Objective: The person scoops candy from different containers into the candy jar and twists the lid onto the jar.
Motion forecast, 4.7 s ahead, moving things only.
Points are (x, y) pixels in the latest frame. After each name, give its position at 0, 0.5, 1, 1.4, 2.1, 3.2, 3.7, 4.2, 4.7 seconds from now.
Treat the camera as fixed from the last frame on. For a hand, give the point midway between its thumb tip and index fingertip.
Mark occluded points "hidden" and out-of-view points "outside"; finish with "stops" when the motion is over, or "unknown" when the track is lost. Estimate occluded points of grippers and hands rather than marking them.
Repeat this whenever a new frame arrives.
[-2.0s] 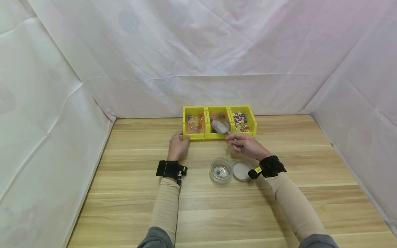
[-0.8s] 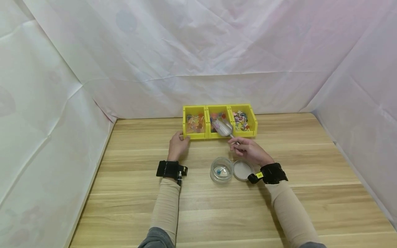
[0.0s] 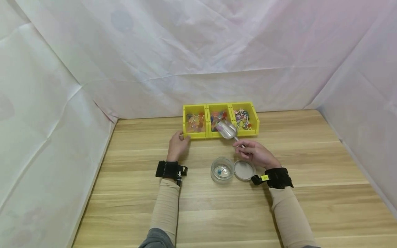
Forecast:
metal scoop: (229, 131) (229, 132) (229, 132) (228, 132) (230, 133) (236, 144) (240, 145) (241, 147) (240, 148)
purple lollipop: (219, 127) (220, 128) (220, 129) (220, 128) (220, 129) (225, 140) (229, 142) (229, 144) (229, 147)
left hand: (187, 134) (188, 135) (188, 135) (188, 135) (186, 139) (206, 157) (213, 166) (221, 169) (225, 169)
right hand: (237, 148) (236, 150) (236, 149) (236, 149) (240, 150) (249, 162) (257, 164) (260, 166) (262, 167)

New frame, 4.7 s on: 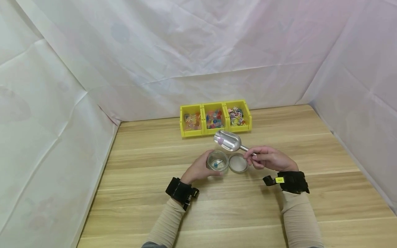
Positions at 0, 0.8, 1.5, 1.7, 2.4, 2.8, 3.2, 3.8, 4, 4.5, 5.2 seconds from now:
metal scoop: (231, 142) (228, 145) (225, 148) stops
purple lollipop: (220, 141) (218, 144) (216, 148) (215, 150) (216, 150) (216, 150) (216, 150) (217, 152) (217, 153) (214, 159) hidden
right hand: (251, 158) (249, 163) (246, 166) (246, 167) (246, 166) (246, 167) (244, 167) (243, 167) stops

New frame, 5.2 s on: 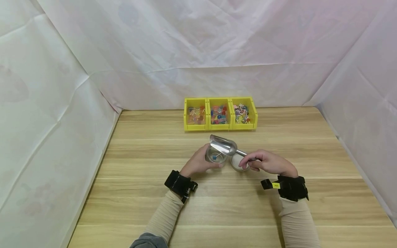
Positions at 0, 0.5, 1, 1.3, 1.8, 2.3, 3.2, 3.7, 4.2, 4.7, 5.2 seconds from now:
metal scoop: (228, 147) (227, 146) (227, 144) (226, 142) (224, 139) (220, 133) (213, 127) (208, 125) (205, 124) (202, 124) (200, 125)
left hand: (220, 156) (219, 156) (205, 150) (197, 145) (189, 142) (186, 138) (186, 132) (186, 130) (186, 131) (196, 135) (204, 134)
right hand: (246, 166) (245, 165) (245, 162) (243, 161) (240, 158) (234, 149) (227, 140) (220, 136) (215, 134) (206, 135) (202, 143)

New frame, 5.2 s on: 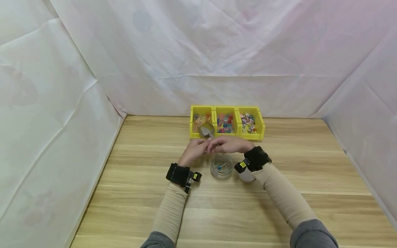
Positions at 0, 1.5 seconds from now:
right hand: (210, 151) (224, 144)

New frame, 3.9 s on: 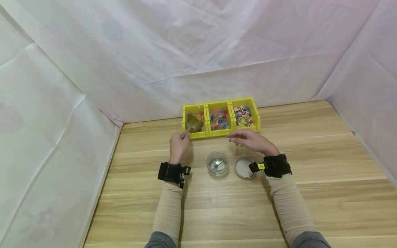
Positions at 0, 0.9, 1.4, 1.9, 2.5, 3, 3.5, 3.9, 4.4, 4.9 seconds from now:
metal scoop: (193, 125) (197, 126) (196, 126) (196, 126) (195, 124) (194, 126) (194, 126) (194, 127) (194, 131) (195, 134)
orange lollipop: hidden hidden hidden (199, 118) (198, 117) (198, 119) (198, 120) (199, 123) (199, 127) (200, 130)
left hand: (186, 138) (193, 140) (195, 137) (195, 137) (193, 137) (191, 140) (190, 141) (191, 143) (191, 147) (190, 151)

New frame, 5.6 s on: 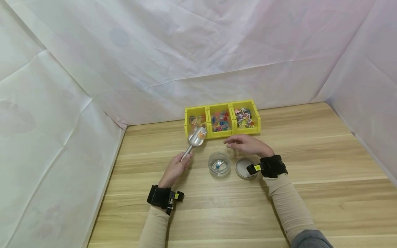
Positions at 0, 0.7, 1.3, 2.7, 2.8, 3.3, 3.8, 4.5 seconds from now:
metal scoop: (196, 139) (200, 143) (204, 146) (207, 151) (207, 150) (208, 150) stops
orange lollipop: (202, 136) (205, 140) (211, 143) (206, 155) stops
left hand: (191, 157) (191, 161) (193, 163) (191, 166) (192, 166) (194, 165) stops

